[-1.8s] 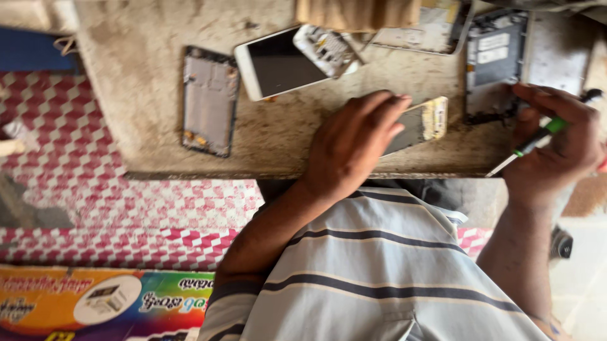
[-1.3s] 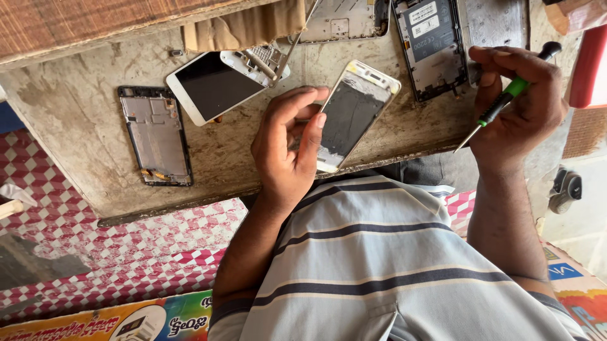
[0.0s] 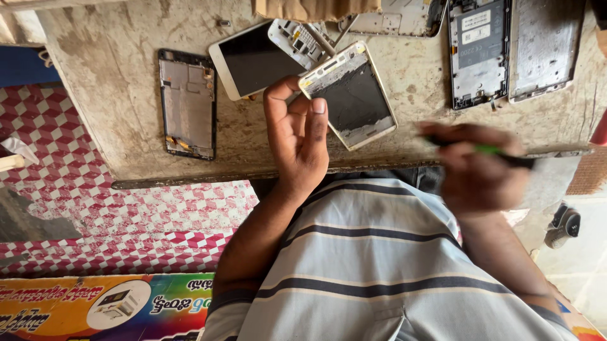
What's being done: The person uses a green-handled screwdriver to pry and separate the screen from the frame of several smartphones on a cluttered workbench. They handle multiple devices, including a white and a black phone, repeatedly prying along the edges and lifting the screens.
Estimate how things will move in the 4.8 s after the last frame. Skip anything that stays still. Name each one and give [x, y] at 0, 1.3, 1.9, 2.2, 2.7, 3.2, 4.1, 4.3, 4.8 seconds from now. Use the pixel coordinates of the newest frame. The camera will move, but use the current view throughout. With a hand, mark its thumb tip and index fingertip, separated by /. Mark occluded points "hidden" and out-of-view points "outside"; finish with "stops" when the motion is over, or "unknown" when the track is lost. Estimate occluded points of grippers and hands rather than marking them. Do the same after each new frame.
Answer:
white phone frame with dark inner panel: [349, 98] [359, 105] [362, 98] [369, 101] [376, 99] [364, 105] [319, 143] [321, 148] [292, 130]
green-handled screwdriver: [477, 149] [419, 171] [410, 175] [443, 165] [460, 169] [503, 297] [527, 306] [570, 289] [420, 93]
left hand: [321, 105]/[305, 86] [358, 107]/[339, 83] [359, 96]/[353, 77] [364, 99]/[357, 73] [368, 100]/[349, 89] [357, 105]/[339, 96] [323, 141]/[303, 120] [323, 145]/[304, 126] [298, 130]/[288, 123]
right hand: [452, 144]/[463, 146] [376, 160]/[383, 165] [376, 154]/[382, 157] [396, 140]/[400, 141] [429, 187]/[432, 159] [528, 319]/[471, 316] [523, 314]/[480, 303] [580, 308]/[530, 297] [392, 127]/[393, 101]

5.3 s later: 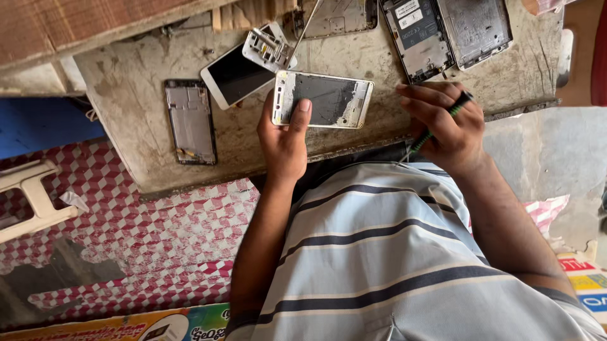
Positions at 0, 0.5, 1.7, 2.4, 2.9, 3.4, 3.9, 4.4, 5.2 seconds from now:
white phone frame with dark inner panel: [322, 100] [313, 106] [322, 109] [315, 126] [312, 128] [325, 127] [338, 126] [359, 122] [361, 130]
green-handled screwdriver: [434, 127] [529, 137] [505, 161] hidden hidden [479, 136] [429, 128] [433, 125] [432, 142]
left hand: [304, 102]/[300, 91] [276, 107]/[277, 90] [282, 117]/[291, 108] [281, 130]/[284, 101] [285, 131]/[288, 107] [309, 132]/[313, 114] [323, 137]/[292, 105] [342, 134]/[313, 103] [342, 141]/[320, 110]
right hand: [413, 113]/[410, 104] [524, 107]/[512, 104] [487, 129]/[487, 125] [486, 129]/[479, 120] [496, 137]/[487, 128] [466, 139]/[467, 124] [439, 137]/[475, 115] [428, 130]/[461, 107] [437, 143]/[460, 133]

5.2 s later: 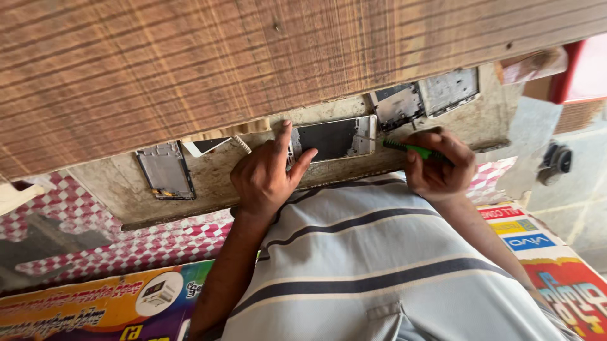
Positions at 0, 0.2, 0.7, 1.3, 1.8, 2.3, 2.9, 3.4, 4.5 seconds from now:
white phone frame with dark inner panel: [332, 139] [333, 139] [336, 138] [340, 136] [345, 135] [345, 135] [341, 135] [340, 133] [333, 135]
left hand: [313, 150]/[285, 121] [315, 148]/[286, 120] [318, 147]/[288, 117] [322, 144]/[292, 116] [325, 143]/[295, 115] [325, 142]/[298, 114] [324, 142]/[295, 115] [323, 142]/[291, 115] [338, 160]/[326, 120]
right hand: [413, 148]/[437, 140] [412, 152]/[430, 148] [422, 145]/[442, 145] [430, 142]/[444, 148] [428, 148]/[447, 152] [435, 141]/[453, 145] [421, 141]/[443, 140] [409, 140]/[411, 129] [378, 166]/[363, 149]

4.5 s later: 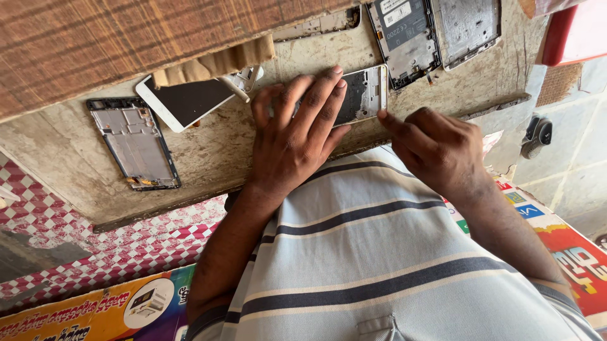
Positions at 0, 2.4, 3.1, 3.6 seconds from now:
white phone frame with dark inner panel: [345, 99] [353, 130] [364, 81] [365, 74]
green-handled screwdriver: hidden hidden [446, 81] [425, 79]
left hand: [348, 129]/[341, 80] [357, 150]/[341, 110] [365, 112]/[356, 67] [368, 107]/[361, 62]
right hand: [392, 132]/[379, 113] [415, 97]/[409, 82] [430, 100]/[410, 85] [404, 93]/[390, 83]

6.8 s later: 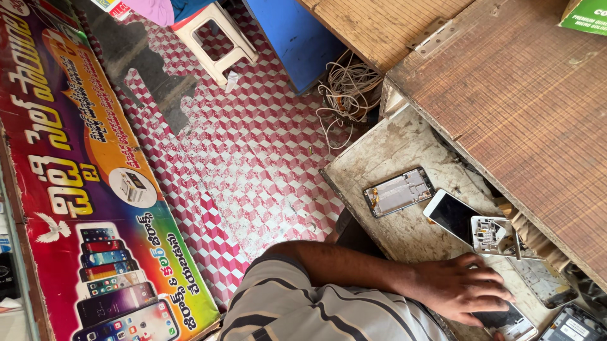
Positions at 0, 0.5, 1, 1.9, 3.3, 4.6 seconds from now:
white phone frame with dark inner panel: [503, 317] [501, 319] [501, 315] [500, 316] [502, 313] [529, 328]
left hand: [479, 332]/[507, 307] [478, 331]/[505, 306] [476, 327]/[504, 304] [477, 330]/[505, 305] [479, 321]/[514, 303] [499, 333]/[543, 325]

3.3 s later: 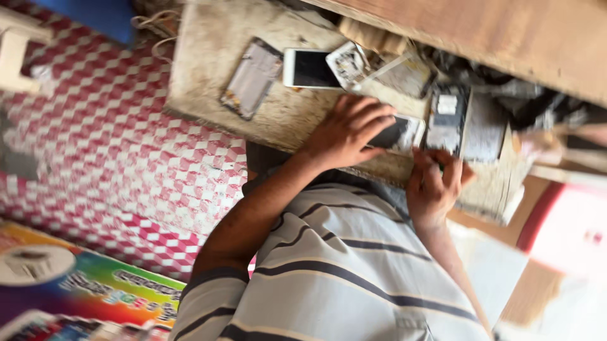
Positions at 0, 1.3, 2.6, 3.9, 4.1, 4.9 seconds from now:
white phone frame with dark inner panel: [391, 132] [416, 126] stops
green-handled screwdriver: [440, 164] [449, 155] [446, 157] [450, 152] stops
left hand: [382, 153]/[391, 117] [402, 149]/[420, 116] [405, 148]/[422, 119] stops
right hand: [419, 158]/[413, 151] [427, 158]/[424, 143] [427, 159]/[423, 144] [428, 158]/[424, 139] stops

